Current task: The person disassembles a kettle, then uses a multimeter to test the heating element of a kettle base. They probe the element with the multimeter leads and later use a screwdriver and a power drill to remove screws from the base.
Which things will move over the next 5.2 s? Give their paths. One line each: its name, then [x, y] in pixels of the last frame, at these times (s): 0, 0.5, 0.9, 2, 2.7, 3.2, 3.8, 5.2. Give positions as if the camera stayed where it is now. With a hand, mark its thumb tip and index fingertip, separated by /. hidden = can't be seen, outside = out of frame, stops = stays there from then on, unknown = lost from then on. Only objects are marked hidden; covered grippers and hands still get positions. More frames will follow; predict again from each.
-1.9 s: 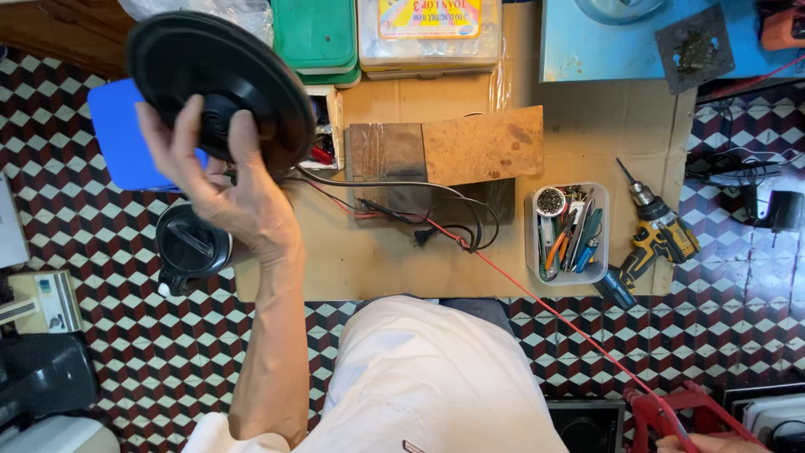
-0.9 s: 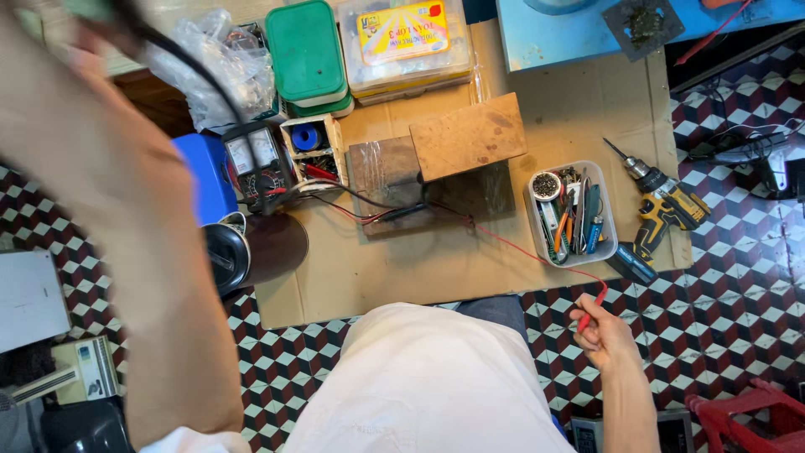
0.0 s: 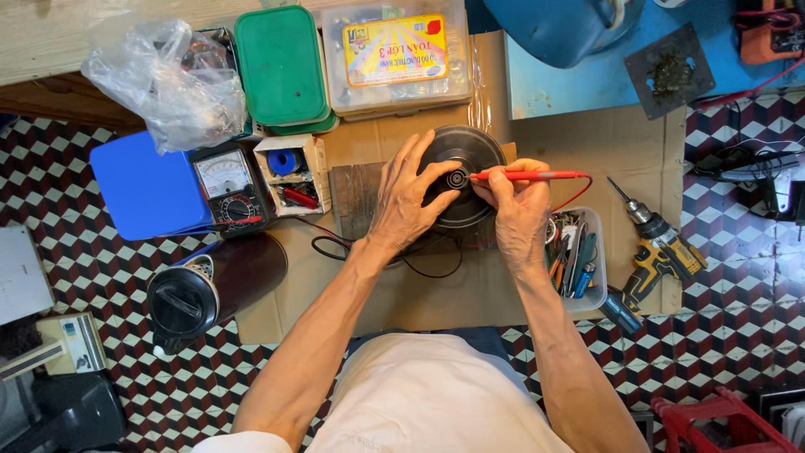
red multimeter probe: [526, 176] [521, 184] [506, 184] [522, 183] [510, 182] [541, 180] [538, 176] [507, 196]
right hand: [497, 170]/[509, 165] [490, 182]/[502, 174] [467, 182]/[478, 171] [494, 178]/[499, 175] [472, 177]/[484, 167] [510, 171]/[527, 166] [506, 169]/[521, 163] [469, 188]/[480, 179]

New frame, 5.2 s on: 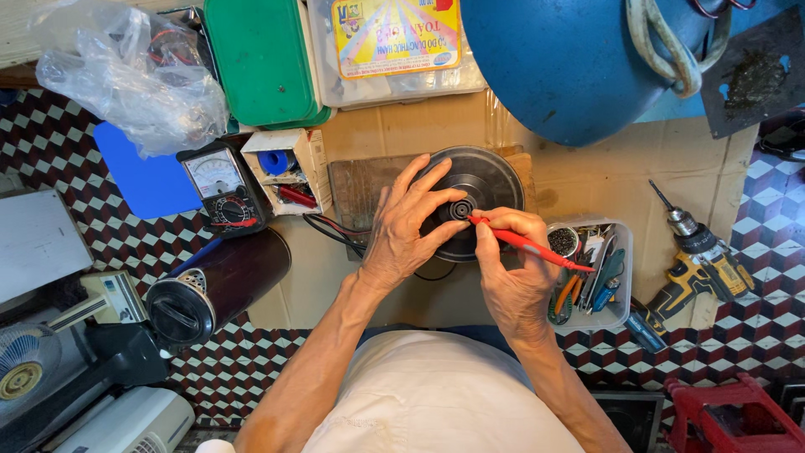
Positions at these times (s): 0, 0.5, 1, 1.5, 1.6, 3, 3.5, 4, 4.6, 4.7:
red multimeter probe: [526, 244] [518, 236] [523, 237] [515, 250] [518, 250] [501, 262] [505, 256] [523, 254] [525, 244] [527, 241]
left hand: [463, 230]/[460, 197] [463, 232]/[458, 198] [463, 231]/[458, 197] [462, 228]/[459, 198] [463, 229]/[458, 197] [463, 226]/[459, 197] [461, 227]/[459, 200] [468, 227]/[456, 204] [474, 229]/[476, 194] [474, 230]/[475, 195]
right hand: [480, 227]/[494, 221] [476, 223]/[487, 217] [478, 226]/[489, 218] [475, 236]/[479, 222] [478, 237]/[482, 223] [468, 243]/[474, 227] [464, 235]/[467, 223] [481, 235]/[488, 224] [490, 231]/[498, 222] [496, 229]/[502, 222]

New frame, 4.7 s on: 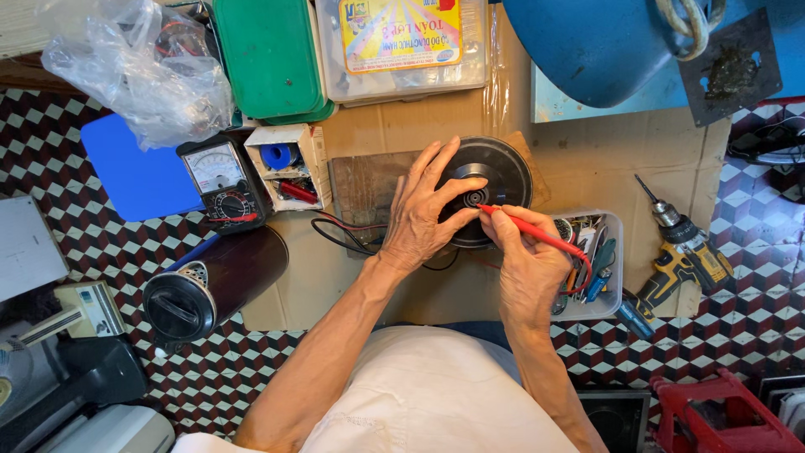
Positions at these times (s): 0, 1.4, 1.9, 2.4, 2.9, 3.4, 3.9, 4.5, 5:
red multimeter probe: [528, 228] [538, 217] [530, 228] [525, 225] [522, 264] [468, 273] stops
metal pick with loop handle: hidden hidden hidden hidden hidden hidden hidden [599, 280] [538, 178]
left hand: [477, 218]/[479, 184] [475, 218]/[479, 182] [476, 216]/[478, 180] [474, 212]/[478, 179] [474, 213]/[477, 181] [469, 213]/[465, 186] [473, 216]/[463, 187] [473, 213]/[462, 187] [472, 205]/[455, 180]
right hand: [500, 215]/[506, 208] [506, 205]/[507, 202] [501, 216]/[505, 209] [489, 212]/[492, 206] [499, 251]/[497, 246] [561, 273]/[558, 285] [590, 267]/[596, 267] [559, 272]/[558, 263] [489, 188]/[496, 185]

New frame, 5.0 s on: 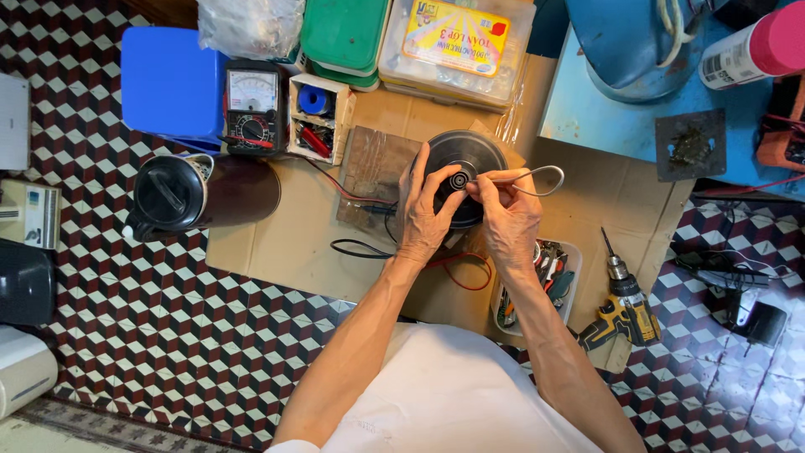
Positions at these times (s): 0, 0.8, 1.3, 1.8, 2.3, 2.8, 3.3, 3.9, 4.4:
metal pick with loop handle: [522, 181] [528, 185] [514, 175] [518, 173] [496, 173] [512, 161] [532, 155] [526, 170] [514, 179]
right hand: [482, 180]/[488, 180] [487, 178]/[494, 174] [481, 173]/[486, 167] [482, 171]/[486, 167] [477, 172]/[478, 167] [478, 169]/[482, 169] [488, 167]/[496, 164] [486, 174]/[491, 173] [478, 177]/[482, 176]

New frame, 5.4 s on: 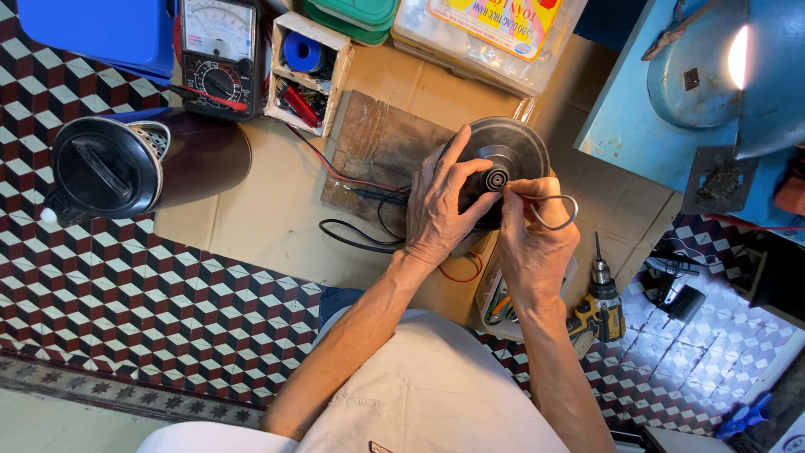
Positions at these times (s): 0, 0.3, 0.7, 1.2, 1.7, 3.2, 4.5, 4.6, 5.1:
round black kettle base with cord: [496, 174] [497, 173] [497, 173] [499, 173] [501, 174] [508, 182] [429, 218] [430, 225] [445, 264]
metal pick with loop handle: [545, 208] [529, 205] [573, 195] [580, 190] [583, 197] hidden hidden hidden hidden
left hand: [493, 196]/[485, 164] [491, 196]/[485, 162] [494, 195]/[487, 163] [495, 195]/[488, 162] [497, 196]/[488, 163] [512, 199]/[510, 170] [412, 245]/[426, 216] [412, 248]/[426, 223] [427, 273]/[432, 250]
right hand: [509, 190]/[512, 189] [508, 191]/[510, 191] [519, 185]/[527, 188] [524, 181]/[535, 185] [528, 183]/[539, 186] [566, 312]/[563, 315] [516, 299]/[514, 296] [516, 297]/[513, 292] [482, 282]/[479, 280]

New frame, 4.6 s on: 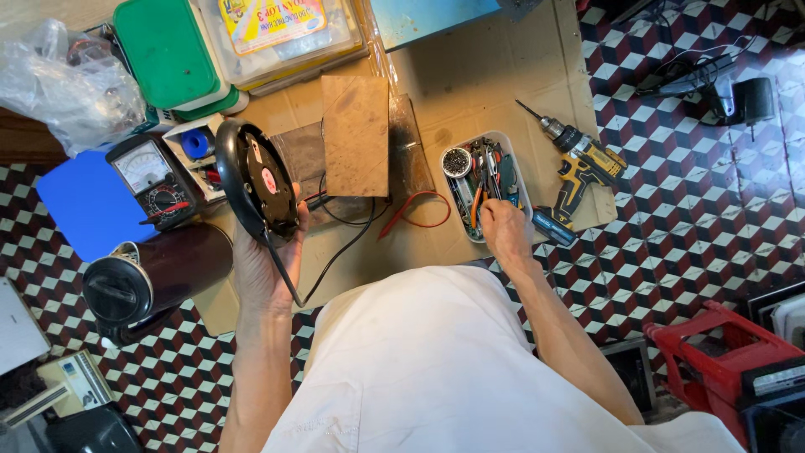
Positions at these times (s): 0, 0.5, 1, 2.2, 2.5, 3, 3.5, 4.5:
round black kettle base with cord: [258, 180] [305, 202] [328, 204] [356, 129] stops
metal tweezers: hidden hidden hidden [422, 107] [391, 129] [399, 106] [384, 107] [391, 104]
left hand: [252, 201]/[261, 182] [283, 213]/[294, 199] [308, 214]/[313, 200] [366, 138]/[345, 114] [366, 142]/[346, 115] stops
right hand: [482, 208]/[482, 207] [464, 219]/[463, 220] [465, 218]/[464, 220] [394, 121]/[399, 110] [376, 135]/[378, 118] [367, 122]/[373, 112] [357, 123]/[362, 113] [362, 120]/[369, 113]

